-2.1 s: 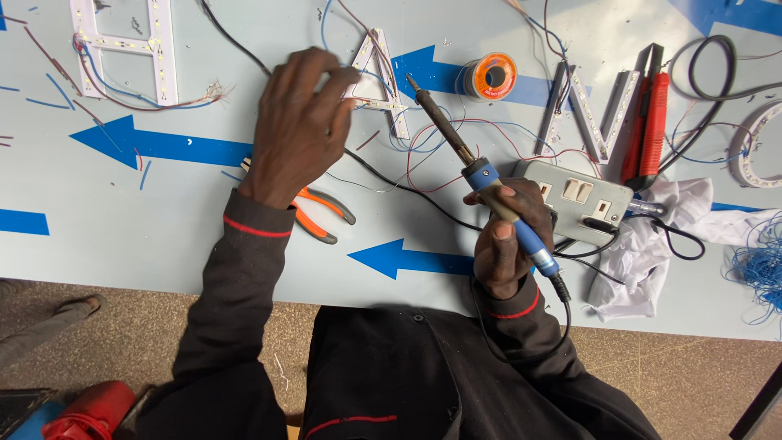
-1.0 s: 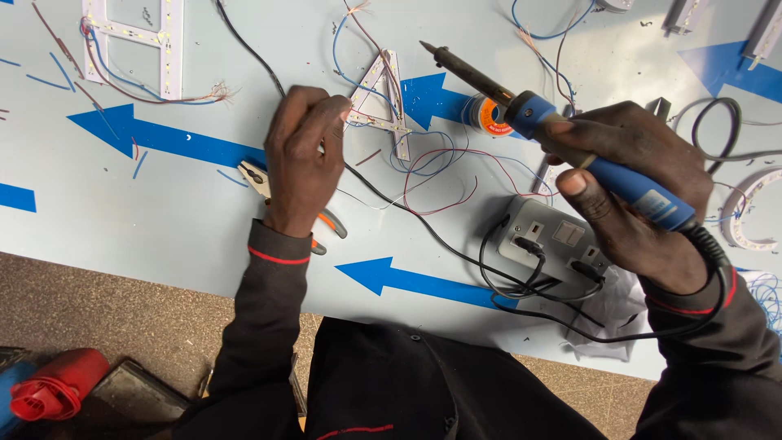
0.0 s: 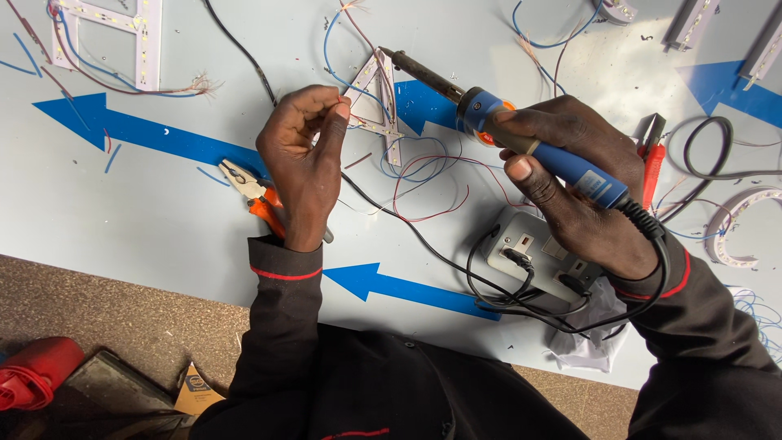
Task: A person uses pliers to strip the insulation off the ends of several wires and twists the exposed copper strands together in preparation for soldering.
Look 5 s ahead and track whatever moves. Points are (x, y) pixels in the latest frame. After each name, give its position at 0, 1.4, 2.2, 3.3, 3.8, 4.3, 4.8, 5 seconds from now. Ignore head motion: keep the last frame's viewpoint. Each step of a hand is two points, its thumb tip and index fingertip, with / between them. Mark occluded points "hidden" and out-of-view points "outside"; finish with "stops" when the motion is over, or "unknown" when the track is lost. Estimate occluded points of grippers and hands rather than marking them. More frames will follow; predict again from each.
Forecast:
blue-handled soldering iron: (481, 110) (446, 130) (441, 133) (441, 135) (453, 134) (467, 142) (464, 155) (459, 176)
left hand: (344, 106)/(335, 92) (331, 120)/(339, 122) (332, 112)/(337, 118) (330, 113)/(335, 118) (329, 114)/(333, 123) stops
right hand: (513, 160)/(503, 127) (480, 176)/(467, 142) (476, 164)/(460, 142) (478, 164)/(463, 142) (491, 166)/(481, 141) (506, 177)/(495, 149) (503, 201)/(487, 172) (492, 228)/(479, 191)

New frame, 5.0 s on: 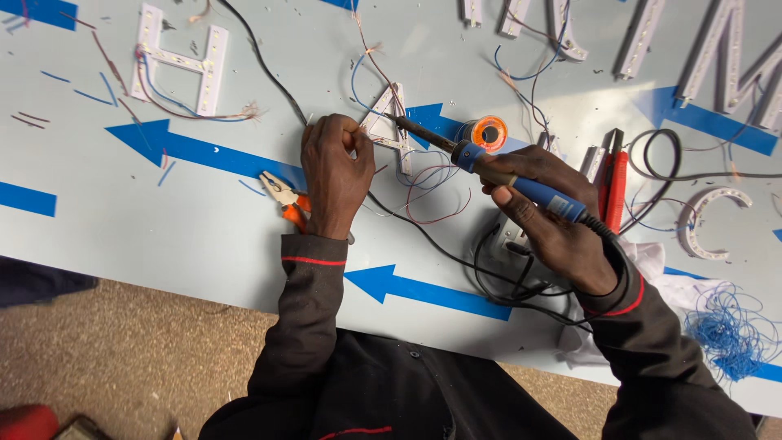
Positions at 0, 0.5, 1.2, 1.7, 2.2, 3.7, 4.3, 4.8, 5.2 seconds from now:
blue-handled soldering iron: (468, 155) (444, 191) (488, 192) (482, 219) (445, 130) (422, 88) (413, 91) stops
orange-handled pliers: (291, 203) (291, 203) (291, 203) (291, 203) (291, 203) (291, 203) (287, 205) (298, 209) (278, 191)
short red wire piece: (368, 137) (318, 162) (290, 165) (320, 171) (305, 85) (206, 92) (172, 126) (81, 115) (170, 138)
left hand: (356, 133)/(356, 140) (316, 167)/(317, 153) (290, 172)/(295, 160) (321, 177)/(327, 168) (307, 83)/(318, 80) (173, 57)/(202, 58) (160, 110)/(184, 102) (48, 119)/(71, 84) (161, 152)/(180, 141)
right hand: (497, 191)/(484, 169) (461, 234)/(456, 202) (494, 238)/(495, 201) (487, 256)/(484, 220) (430, 176)/(433, 149) (432, 157)/(408, 115) (295, 231)/(289, 188) (278, 224)/(283, 197) (269, 237)/(253, 177)

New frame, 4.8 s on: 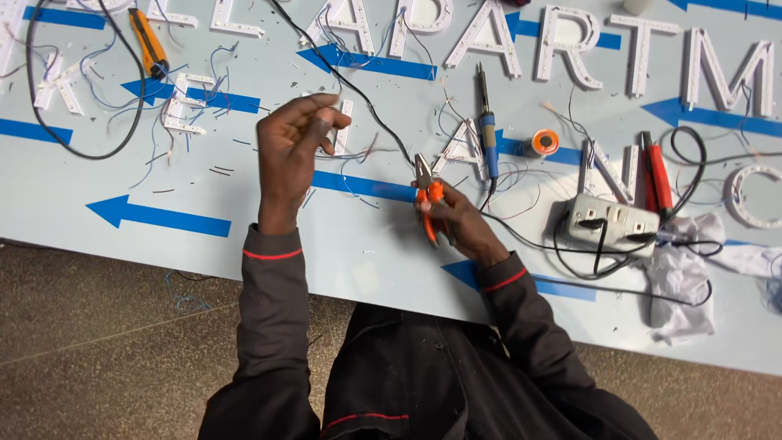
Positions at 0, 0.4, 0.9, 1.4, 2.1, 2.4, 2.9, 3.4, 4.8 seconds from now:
orange-handled pliers: (428, 191) (412, 181) (381, 163) (380, 164) (381, 157) (380, 161) (366, 171) (365, 175) (379, 138)
short red wire piece: (341, 112) (355, 142) (353, 143) (355, 145) (341, 132) (359, 146) (342, 140) (258, 116) (342, 121)
left hand: (330, 112)/(337, 97) (351, 150)/(358, 146) (348, 141)/(358, 140) (359, 149)/(367, 152) (350, 129)/(337, 139) (355, 147)/(358, 169) (336, 137)/(348, 139) (276, 126)/(288, 133) (330, 131)/(334, 140)
right hand: (415, 201)/(413, 188) (406, 215)/(391, 176) (366, 185)/(359, 146) (367, 146)/(365, 115) (371, 156)/(371, 144) (371, 177)/(362, 160) (348, 198)/(345, 180) (343, 179)/(343, 159) (381, 133)/(375, 97)

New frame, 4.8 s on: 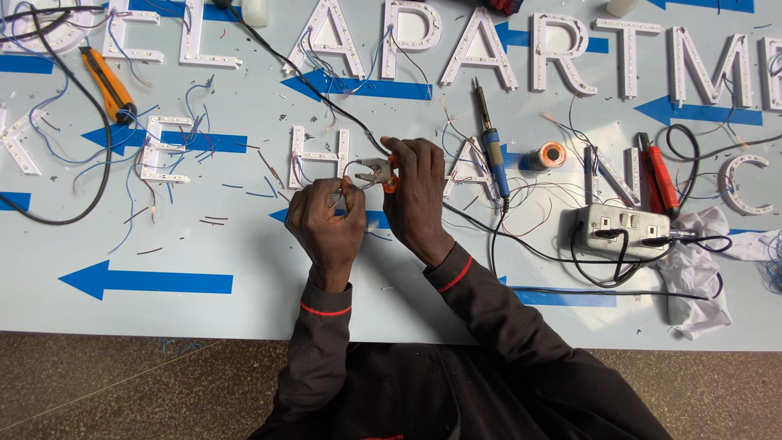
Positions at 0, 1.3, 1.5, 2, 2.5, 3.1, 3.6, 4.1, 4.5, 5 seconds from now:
orange-handled pliers: (386, 174) (441, 182) (463, 188) (474, 205) (446, 212) (411, 198) (386, 212) (356, 215) (430, 182) (394, 179)
short red wire piece: (353, 167) (273, 120) hidden hidden hidden hidden hidden hidden hidden hidden
short blue wire piece: hidden hidden hidden hidden hidden (395, 195) (358, 217) (314, 199) (260, 155) (324, 147)
left hand: (340, 179)/(346, 188) (306, 160)/(312, 162) (364, 201)/(368, 202) (394, 183)/(396, 178) (393, 177)/(394, 179) (394, 199)/(397, 196) (366, 213)/(369, 214) (317, 200)/(325, 203) (280, 172)/(296, 169) (333, 170)/(340, 158)
right hand: (388, 169)/(384, 136) (416, 182)/(425, 169) (443, 187)/(438, 173) (456, 229)/(462, 181) (427, 230)/(423, 196) (398, 186)/(396, 162) (374, 206)/(378, 188) (353, 233)/(348, 216) (402, 188)/(414, 181) (395, 200)/(381, 166)

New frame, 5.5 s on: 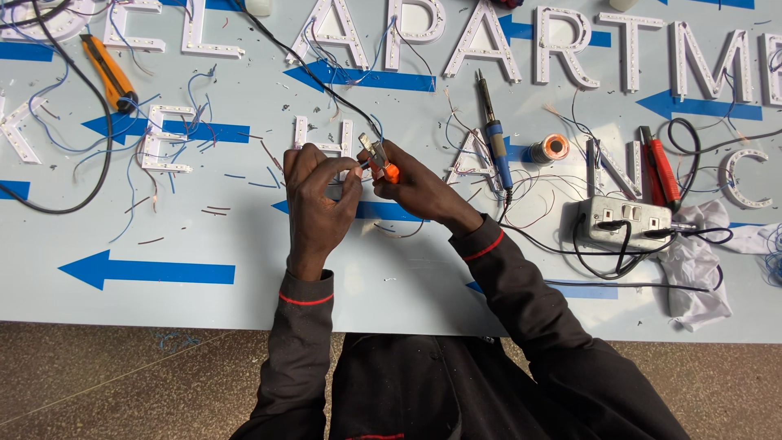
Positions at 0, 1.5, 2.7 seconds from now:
orange-handled pliers: (382, 166) (385, 182) (457, 247)
short blue wire piece: (374, 130) hidden (416, 144)
left hand: (356, 167)/(359, 165) (316, 137)/(328, 156) (405, 168)/(414, 163)
right hand: (379, 188)/(364, 159) (363, 176)/(370, 169) (470, 150)/(465, 150)

